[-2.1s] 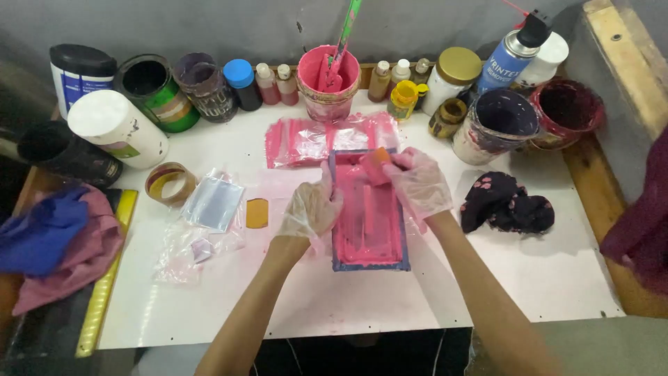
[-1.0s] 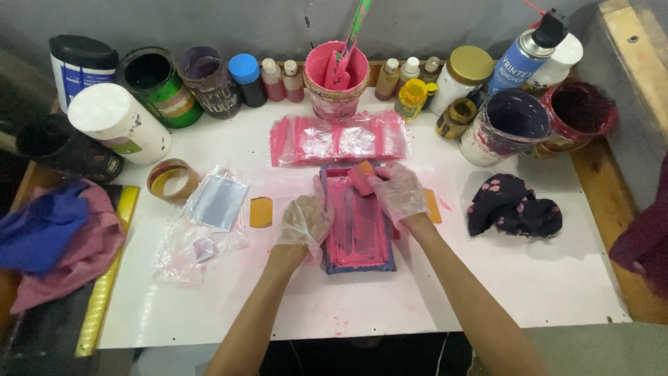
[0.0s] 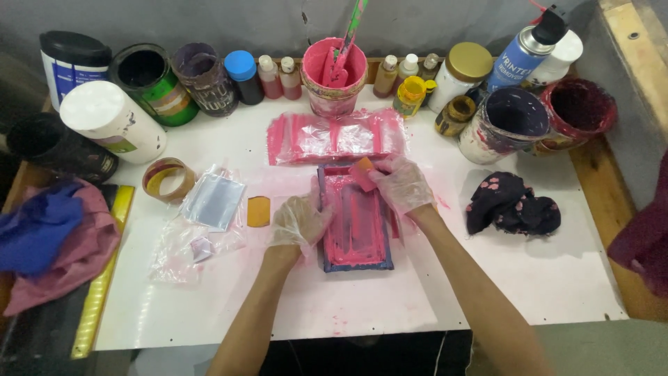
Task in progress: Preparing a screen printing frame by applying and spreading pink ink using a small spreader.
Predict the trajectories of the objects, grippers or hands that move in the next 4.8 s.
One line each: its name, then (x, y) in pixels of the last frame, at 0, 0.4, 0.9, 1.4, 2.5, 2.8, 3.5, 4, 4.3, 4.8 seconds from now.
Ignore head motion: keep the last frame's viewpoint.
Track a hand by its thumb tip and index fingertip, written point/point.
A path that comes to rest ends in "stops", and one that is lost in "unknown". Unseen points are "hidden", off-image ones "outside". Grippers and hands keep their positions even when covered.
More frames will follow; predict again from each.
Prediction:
small orange spreader coated in pink ink: (363, 173) (350, 176) (345, 178) (348, 210) (345, 181) (351, 214) (352, 219) (349, 190) (354, 248) (350, 204)
left hand: (335, 202)/(318, 181) (331, 205)/(319, 180) (331, 241)/(332, 175) (329, 245)/(331, 176) (356, 227)/(325, 168) (330, 244)/(330, 174) (327, 219)/(326, 164) (310, 204)/(327, 167) (306, 202)/(325, 168) (311, 202)/(328, 171)
right hand: (365, 174)/(368, 165) (355, 177)/(354, 171) (352, 184)/(354, 178) (352, 217)/(354, 210) (344, 192)/(346, 186) (347, 220)/(349, 213) (356, 223)/(359, 216) (347, 204)/(350, 196) (361, 253)/(364, 243) (346, 216)/(357, 207)

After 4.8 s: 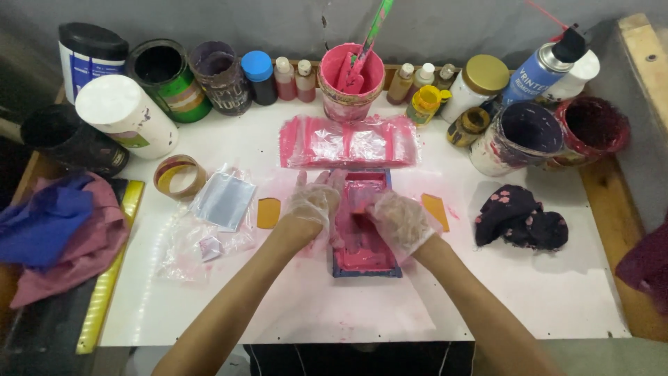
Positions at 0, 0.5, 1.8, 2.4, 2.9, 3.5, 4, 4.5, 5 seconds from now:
small orange spreader coated in pink ink: (360, 209) (357, 200) (360, 186) (361, 252) (357, 185) (362, 251) (357, 188) (360, 233) (368, 186)
left hand: (325, 206)/(342, 176) (329, 207)/(342, 175) (332, 232)/(345, 173) (345, 252)/(340, 175) (341, 251)/(340, 175) stops
right hand: (356, 220)/(367, 212) (362, 220)/(364, 212) (365, 207)/(368, 206) (376, 260)/(368, 257) (358, 204)/(353, 206) (379, 250)/(374, 255) (355, 205)/(358, 205) (363, 229)/(362, 223) (379, 195)/(375, 188)

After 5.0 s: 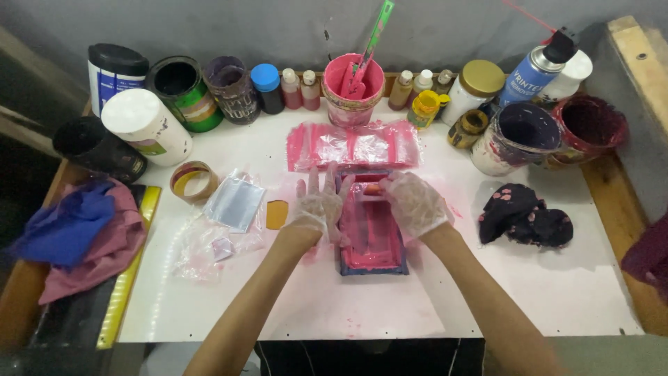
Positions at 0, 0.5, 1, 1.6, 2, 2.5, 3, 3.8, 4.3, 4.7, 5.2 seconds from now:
blue screen printing frame with pink ink: (373, 222) (371, 220) (371, 222) (409, 200) (452, 173) (394, 196) (349, 207) (370, 195) (383, 192) (359, 200) (342, 209)
small orange spreader coated in pink ink: (373, 188) (374, 178) (374, 178) (412, 154) (460, 119) (396, 145) (348, 158) (375, 150) (387, 145) (363, 151) (342, 158)
left hand: (345, 246)/(349, 175) (352, 243)/(334, 181) (303, 236)/(303, 204) (304, 238)/(300, 207) (296, 229)/(293, 202) (299, 201)/(292, 176) (300, 182)/(300, 165) (293, 207)/(291, 207) (318, 223)/(324, 206) (317, 175)/(315, 154) (312, 182)/(301, 177)
right hand: (383, 196)/(380, 190) (391, 174)/(399, 171) (396, 203)/(398, 210) (417, 191)/(425, 189) (460, 184)/(469, 181) (400, 182)/(414, 180) (365, 187)/(375, 184) (388, 182)/(396, 180) (400, 178)/(409, 174) (378, 185)/(385, 182) (376, 171)/(382, 168)

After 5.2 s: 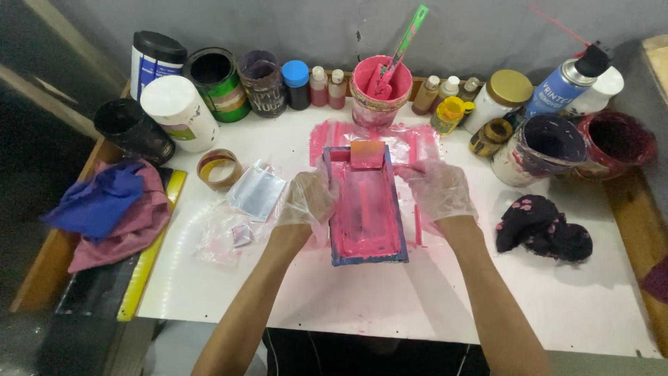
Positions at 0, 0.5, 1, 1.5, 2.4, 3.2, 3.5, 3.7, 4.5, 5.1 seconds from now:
blue screen printing frame with pink ink: (364, 204) (363, 204) (359, 202) (377, 182) (341, 224) stops
small orange spreader coated in pink ink: (366, 155) (367, 159) (353, 165) (385, 128) (345, 183) (345, 185) (343, 185) (345, 184) (364, 168) (381, 177)
left hand: (336, 176)/(325, 171) (337, 172)/(327, 175) (334, 165)/(320, 143) (346, 146)/(333, 126) (321, 200)/(307, 192) (317, 206)/(308, 183) (317, 203)/(306, 182) stops
right hand: (399, 169)/(405, 167) (372, 166)/(379, 155) (363, 169)/(363, 156) (389, 134)/(396, 127) (347, 182)/(352, 173) (346, 185)/(351, 176) (346, 185)/(351, 177) (346, 184)/(352, 176) (368, 164)/(377, 158) (378, 176)/(381, 174)

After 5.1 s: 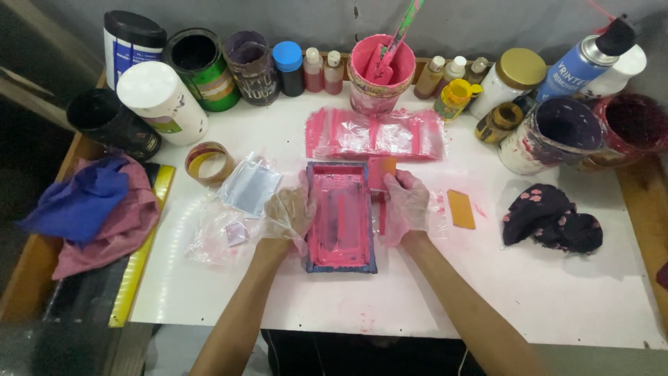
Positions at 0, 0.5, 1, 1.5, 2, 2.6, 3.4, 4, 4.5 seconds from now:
small orange spreader coated in pink ink: (382, 172) (382, 173) (381, 173) (368, 167) (340, 174) (337, 231) (337, 251) (336, 189) (335, 232)
right hand: (379, 171)/(382, 168) (379, 172)/(381, 168) (377, 171)/(379, 167) (368, 171)/(380, 159) (348, 184)/(350, 178) (351, 225)/(355, 218) (352, 247)/(354, 239) (343, 207)/(345, 201) (352, 243)/(352, 236)

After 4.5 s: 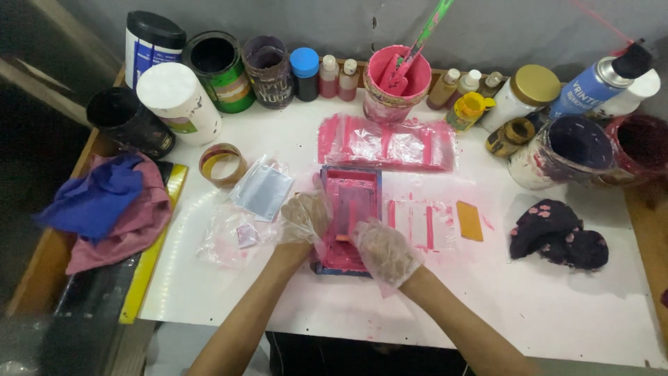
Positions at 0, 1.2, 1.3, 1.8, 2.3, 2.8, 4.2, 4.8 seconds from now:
small orange spreader coated in pink ink: (343, 235) (350, 189) (349, 178) (348, 253) (349, 177) (351, 251) (414, 180) (417, 181)
left hand: (324, 203)/(317, 178) (324, 182)/(314, 187) (324, 193)/(318, 174) (325, 202)/(318, 177) (329, 190)/(319, 172) (327, 194)/(318, 173) (336, 198)/(325, 178) (324, 193)/(313, 176)
right hand: (360, 247)/(360, 240) (345, 201)/(357, 210) (343, 187)/(355, 196) (357, 254)/(365, 260) (352, 194)/(358, 202) (373, 259)/(364, 256) (417, 179)/(419, 174) (422, 181)/(419, 175)

